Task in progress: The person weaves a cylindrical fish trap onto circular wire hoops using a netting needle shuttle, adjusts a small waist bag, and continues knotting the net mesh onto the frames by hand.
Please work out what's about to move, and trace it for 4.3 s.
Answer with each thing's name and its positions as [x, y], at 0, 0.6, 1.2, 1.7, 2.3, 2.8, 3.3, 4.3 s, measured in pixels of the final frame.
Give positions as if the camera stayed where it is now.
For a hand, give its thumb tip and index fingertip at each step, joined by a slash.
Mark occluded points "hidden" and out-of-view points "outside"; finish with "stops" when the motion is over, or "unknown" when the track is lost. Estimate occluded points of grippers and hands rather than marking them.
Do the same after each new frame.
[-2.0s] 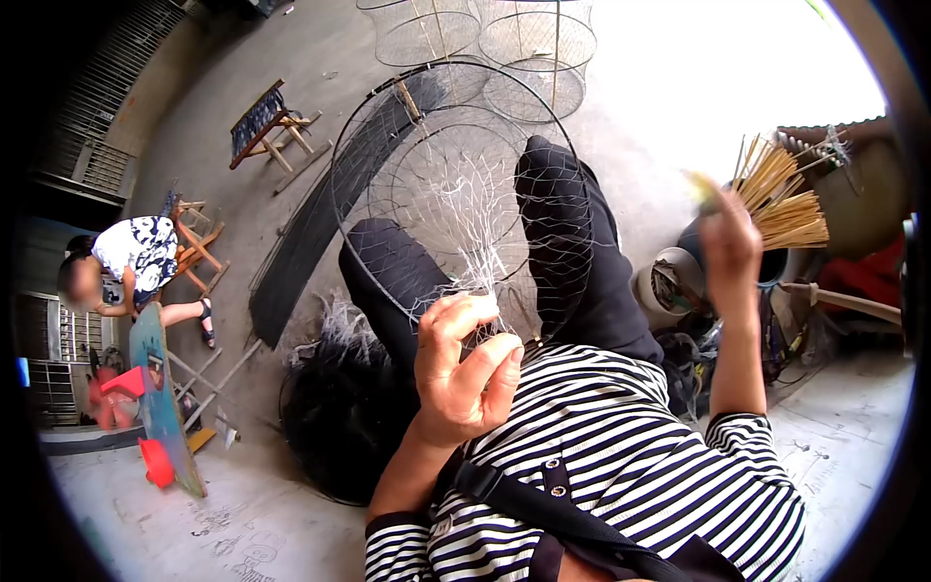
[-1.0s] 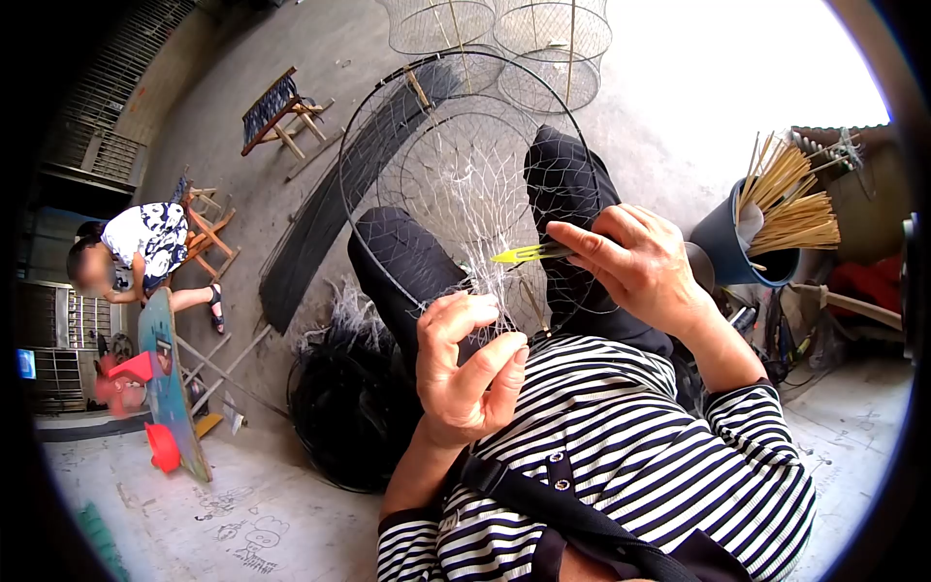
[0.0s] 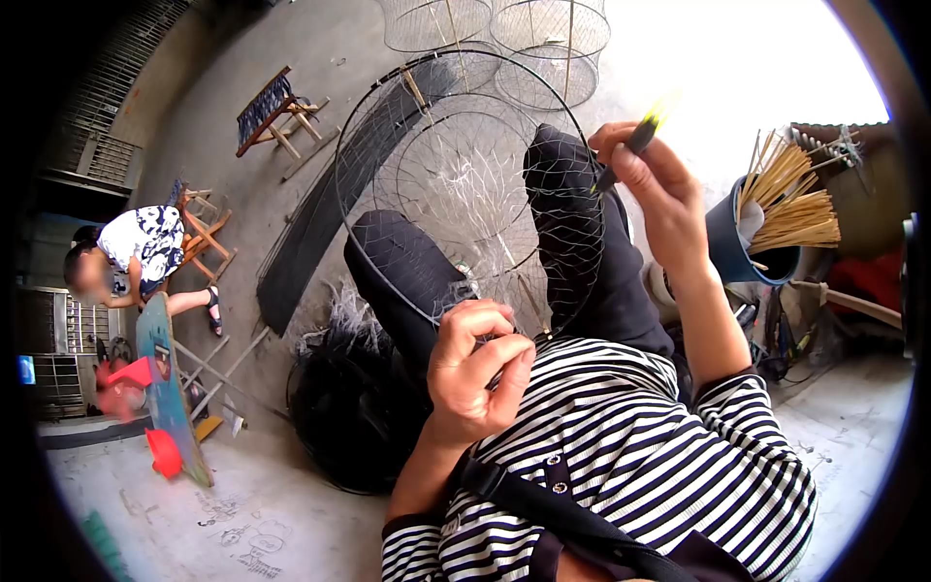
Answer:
wire hoop fish trap with netting: [468, 194] [466, 194] [476, 217] [489, 238] [478, 236] [466, 230] [467, 234] [456, 246]
yellow netting needle shuttle: [640, 137] [533, 235] [892, 327] [569, 282] [497, 302] [616, 174] [528, 244] [521, 255]
left hand: [527, 349]/[529, 346] [525, 361]/[520, 355] [506, 359]/[507, 355] [489, 372]/[495, 359] [526, 370]/[527, 358] [498, 383]/[500, 375] [487, 391]/[488, 378] [484, 397]/[487, 383]
right hand: [598, 168]/[596, 154] [557, 222]/[539, 198] [850, 276]/[827, 254] [609, 291]/[587, 242] [539, 318]/[507, 260] [611, 195]/[602, 172] [563, 233]/[546, 205] [558, 243]/[541, 220]

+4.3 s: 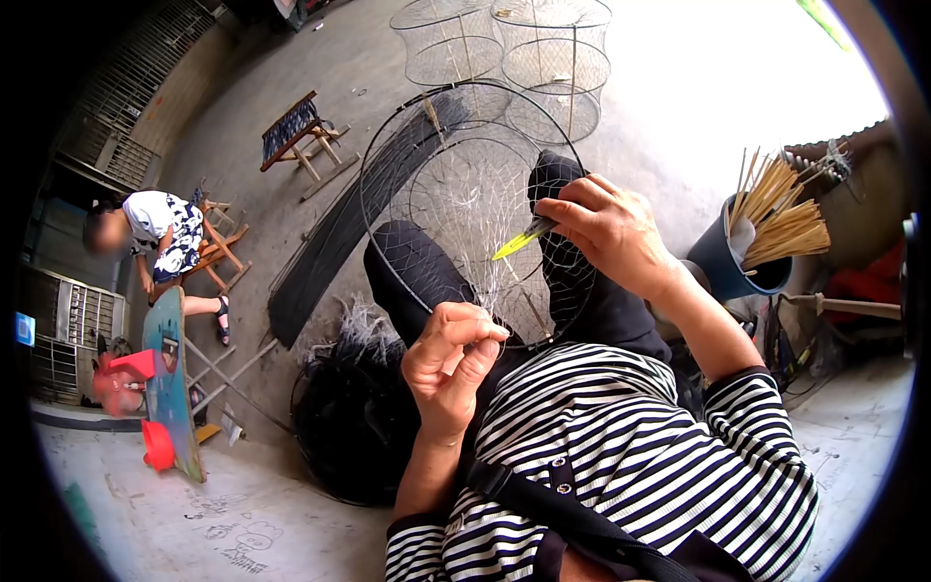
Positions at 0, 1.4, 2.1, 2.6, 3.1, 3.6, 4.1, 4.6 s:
wire hoop fish trap with netting: [476, 212] [486, 215] [484, 209] [482, 207] [484, 222] [484, 228] [486, 230] [481, 222]
yellow netting needle shuttle: [527, 236] [550, 285] [486, 276] [545, 265] [543, 251] [710, 334] [580, 305] [475, 300]
left hand: [494, 345]/[497, 331] [506, 327]/[506, 313] [531, 328]/[537, 313] [487, 326]/[495, 321] [470, 333]/[486, 328] [495, 337]/[504, 331] [491, 331]/[496, 321] [519, 329]/[519, 313]
right hand: [557, 227]/[543, 206] [577, 294]/[558, 252] [503, 300]/[483, 297] [557, 269]/[557, 246] [560, 255]/[557, 236] [644, 374]/[625, 353] [606, 302]/[580, 262] [496, 328]/[472, 304]

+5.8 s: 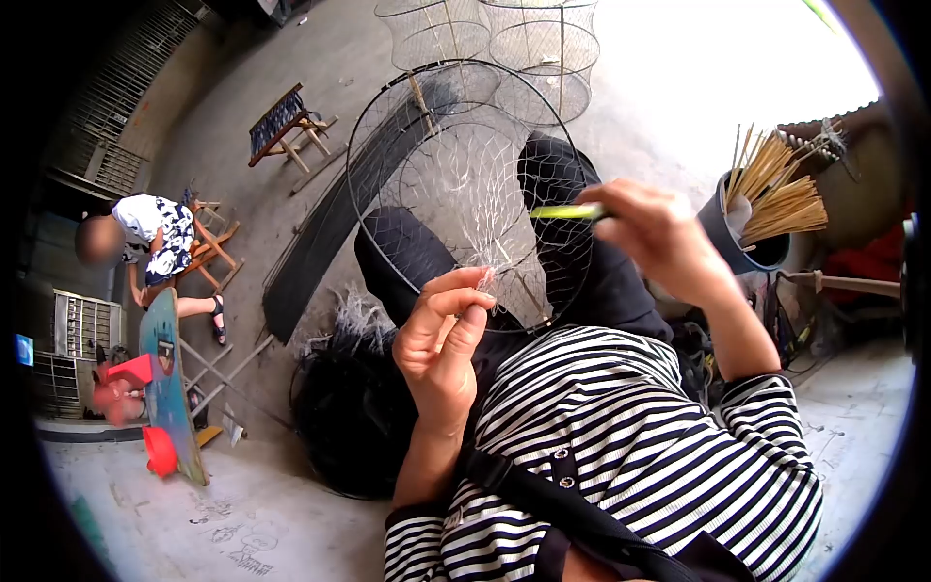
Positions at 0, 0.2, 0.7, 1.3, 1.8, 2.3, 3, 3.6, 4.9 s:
wire hoop fish trap with netting: [470, 195] [468, 195] [465, 167] [469, 140] [465, 146] [453, 148] [541, 134] [541, 134] [473, 151]
yellow netting needle shuttle: [577, 212] [543, 284] hidden hidden [655, 77] [580, 90] [759, 110] [613, 93] [577, 88]
left hand: [480, 308]/[487, 300] [482, 310]/[487, 300] [597, 284]/[625, 223] [544, 257]/[524, 268] [550, 243]/[557, 210] [333, 193]/[344, 188] [449, 186]/[457, 139] [487, 265]/[498, 239] [369, 186]/[373, 182]
right hand: [590, 228]/[585, 204] [557, 297]/[534, 250] [743, 220]/[756, 193] [687, 219]/[693, 191] [568, 99]/[565, 75] [545, 77]/[538, 81] [690, 181]/[697, 240] [613, 93]/[610, 72] [567, 91]/[562, 74]

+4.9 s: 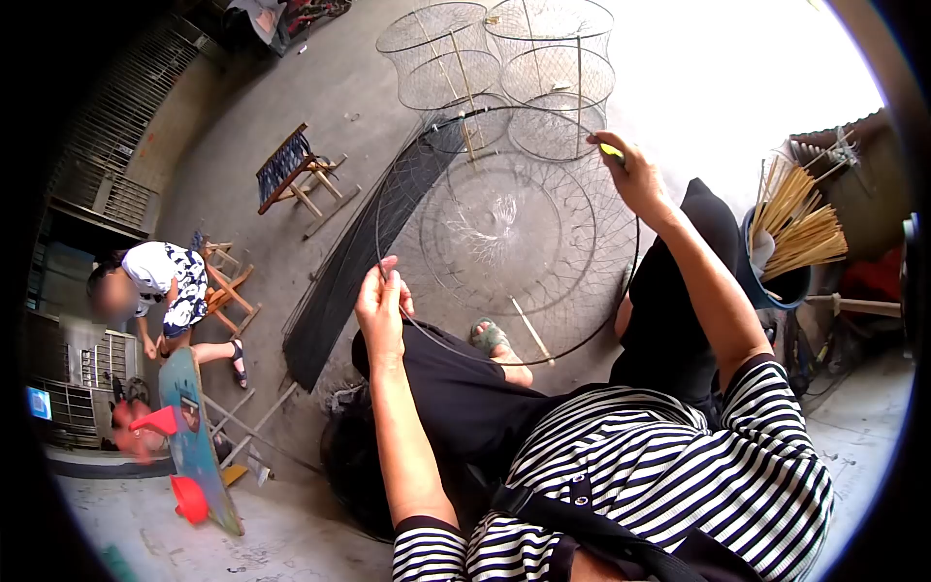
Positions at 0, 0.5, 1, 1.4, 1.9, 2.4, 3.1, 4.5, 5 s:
wire hoop fish trap with netting: [505, 233] [527, 259] [521, 248] [519, 246] [512, 248] [508, 249] [512, 248] [530, 234] [512, 244]
yellow netting needle shuttle: [611, 150] [618, 263] [603, 240] [579, 234] [554, 229] [543, 247] [488, 236] [521, 343] [560, 290]
left hand: [394, 271]/[397, 264] [450, 336]/[442, 326] [494, 243]/[504, 230] [509, 254]/[515, 245] [510, 267]/[522, 260] [502, 273]/[516, 265] [513, 260]/[525, 242] [498, 187]/[493, 191] [414, 194]/[416, 200]
right hand: [600, 154]/[595, 133] [637, 245]/[637, 244] [605, 252]/[611, 226] [597, 247]/[594, 225] [591, 238]/[568, 216] [563, 252]/[551, 237] [510, 254]/[507, 233] [530, 353]/[519, 337] [549, 296]/[555, 279]

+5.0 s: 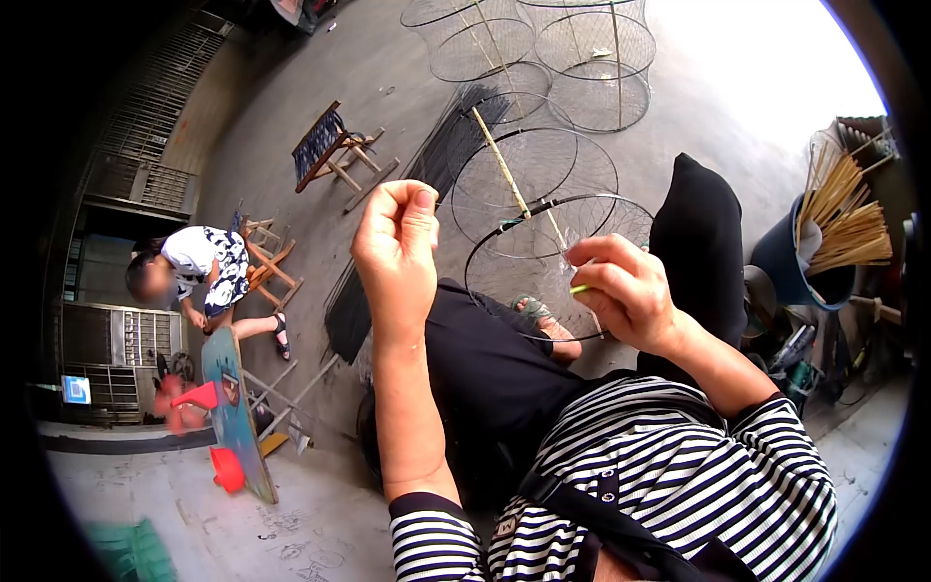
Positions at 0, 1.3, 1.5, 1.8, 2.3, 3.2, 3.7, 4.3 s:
wire hoop fish trap with netting: [545, 226] [541, 251] stops
yellow netting needle shuttle: [585, 288] [545, 114] [555, 145] [565, 181] [540, 296] [491, 453] [514, 386] [506, 464]
left hand: [424, 188]/[428, 193] [518, 207]/[528, 209] [493, 234]/[502, 221] [516, 212]/[524, 201] [497, 234]/[495, 251] [488, 446]/[512, 451] [458, 454]/[478, 444] [469, 447]/[479, 442]
right hand: [574, 293]/[580, 277] [548, 141]/[533, 119] [556, 118]/[556, 108] [565, 173]/[557, 166] [585, 138]/[582, 121] [494, 458]/[499, 447] [525, 397]/[513, 393] [519, 438]/[498, 439]

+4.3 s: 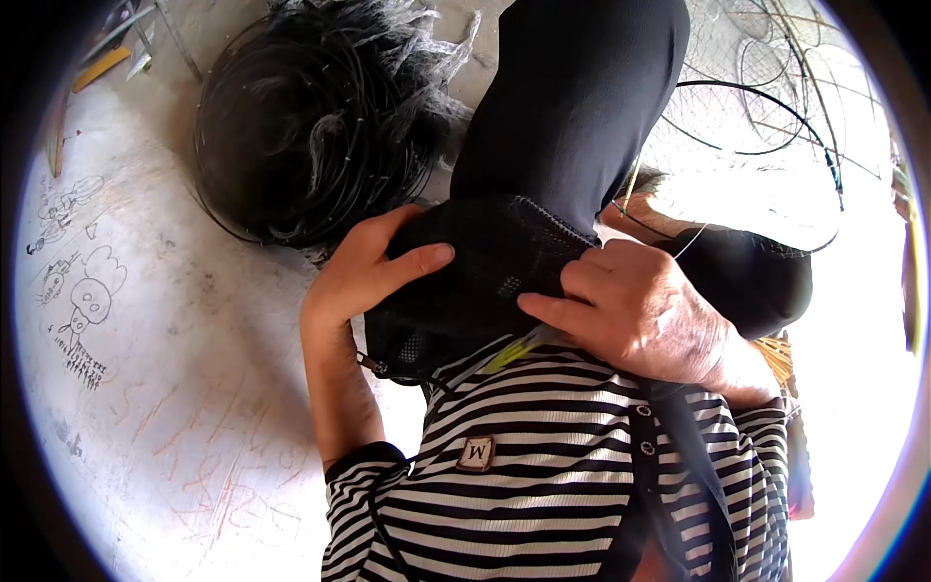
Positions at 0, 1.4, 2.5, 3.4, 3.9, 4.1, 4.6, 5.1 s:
yellow netting needle shuttle: [527, 345] [550, 344] [367, 235] [419, 220] [670, 110] [700, 90] [687, 131] [704, 183]
left hand: [454, 250]/[434, 221] [445, 260]/[446, 220] [400, 160]/[432, 171] [456, 179]/[511, 220] [428, 178]/[471, 181] [410, 206]/[443, 204] [430, 239]/[470, 224] [470, 244]/[478, 205]
right hand: [575, 322]/[543, 297] [582, 323]/[563, 303] [433, 206]/[404, 178] [448, 301]/[403, 212] [595, 153]/[578, 140] [604, 148]/[602, 157] [621, 173]/[601, 166] [643, 204]/[633, 198]

